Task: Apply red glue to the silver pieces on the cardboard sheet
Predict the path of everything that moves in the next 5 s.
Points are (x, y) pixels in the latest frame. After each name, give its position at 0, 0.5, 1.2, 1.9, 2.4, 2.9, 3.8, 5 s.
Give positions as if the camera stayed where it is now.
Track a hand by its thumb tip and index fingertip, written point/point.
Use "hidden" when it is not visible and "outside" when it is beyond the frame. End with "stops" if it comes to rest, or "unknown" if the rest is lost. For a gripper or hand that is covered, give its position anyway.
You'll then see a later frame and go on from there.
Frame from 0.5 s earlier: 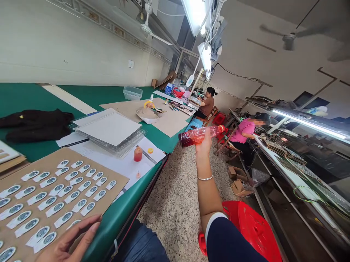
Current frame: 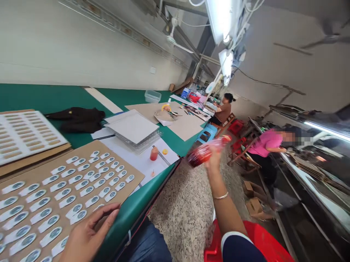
large bottle of red glue: (207, 151) (196, 157) (187, 172) (199, 161) (184, 165) (190, 156) (177, 145) (178, 141)
left hand: (107, 213)/(108, 208) (105, 216)/(107, 210) (104, 215)/(105, 208) (114, 204)/(114, 198) (147, 161)/(140, 150) (151, 154)/(149, 149) (148, 159)/(147, 152) (148, 161)/(147, 151)
right hand: (202, 145)/(202, 145) (178, 163)/(181, 160) (182, 166)/(185, 162) (184, 164)/(185, 161) (175, 160)/(177, 155) (180, 156)/(181, 154) (169, 152)/(164, 143) (167, 147)/(159, 142)

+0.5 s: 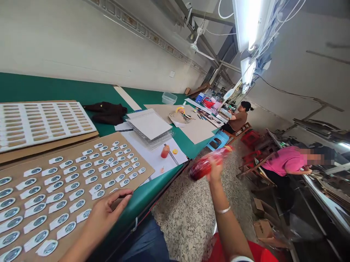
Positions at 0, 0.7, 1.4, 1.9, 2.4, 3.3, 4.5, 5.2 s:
large bottle of red glue: (209, 163) (198, 177) (212, 167) (195, 169) (202, 161) (189, 149) (191, 145) (191, 145)
left hand: (122, 200)/(123, 196) (121, 200)/(120, 195) (130, 191)/(130, 187) (159, 160)/(153, 148) (164, 154)/(162, 149) (160, 158)/(160, 152) stops
right hand: (190, 166)/(193, 164) (193, 169)/(197, 167) (196, 167)/(197, 165) (187, 162)/(189, 158) (192, 160)/(193, 158) (181, 155)/(178, 145) (179, 149)/(172, 143) (179, 149)/(173, 143)

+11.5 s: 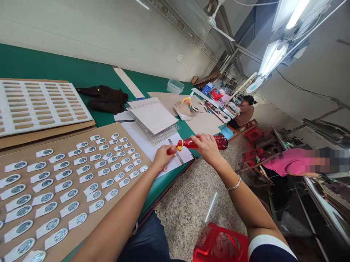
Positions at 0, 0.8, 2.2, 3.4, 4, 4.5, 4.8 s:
large bottle of red glue: (204, 143) (205, 142) (205, 144) (204, 144) (200, 151) (198, 151) (197, 152)
right hand: (189, 147)/(182, 139) (189, 146)/(182, 139) (189, 147)/(182, 139) (188, 147)/(181, 139) (186, 154)/(182, 143) stops

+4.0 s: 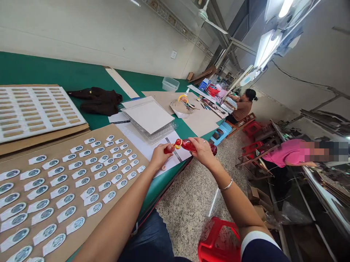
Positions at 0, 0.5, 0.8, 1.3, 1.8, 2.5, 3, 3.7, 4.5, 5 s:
large bottle of red glue: (197, 147) (195, 148) (194, 149) (195, 149) (194, 154) (210, 178) (200, 184) (200, 187) (196, 182) (198, 187)
yellow bottle cap: (177, 147) (177, 147) (177, 147) (177, 147) (177, 147) (177, 147) (177, 147) (198, 163) (196, 170) (197, 177)
left hand: (162, 156)/(162, 146) (162, 156)/(162, 146) (162, 155)/(162, 146) (160, 153)/(160, 143) (158, 153)/(160, 143) (154, 149)/(146, 137) (179, 157)/(177, 153) (200, 165)/(193, 161) (198, 171)/(192, 171) (200, 177)/(196, 174)
right hand: (183, 152)/(178, 141) (181, 153)/(177, 142) (181, 153)/(177, 142) (181, 154)/(176, 142) (182, 158)/(176, 146) (198, 178)/(204, 166) (187, 182)/(194, 172) (187, 186)/(193, 174) (186, 185)/(190, 172) (187, 192)/(190, 177)

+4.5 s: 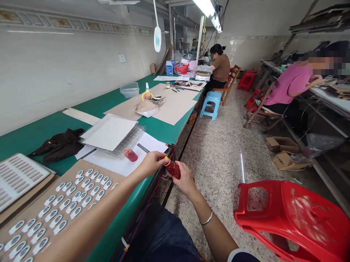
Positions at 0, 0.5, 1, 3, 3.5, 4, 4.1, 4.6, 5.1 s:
large bottle of red glue: (174, 170) (175, 174) (180, 179) hidden hidden hidden hidden hidden hidden
small red glue squeeze bottle: (131, 155) (131, 155) (131, 155) (131, 155) (131, 155) (131, 155) (131, 155) (131, 155) (121, 163)
yellow bottle cap: (166, 160) (167, 167) (169, 172) hidden hidden hidden hidden hidden hidden
left hand: (159, 162)/(159, 164) (159, 168)/(161, 166) (159, 176)/(165, 171) unknown
right hand: (165, 178)/(164, 164) (165, 185)/(162, 169) (170, 191)/(165, 174) unknown

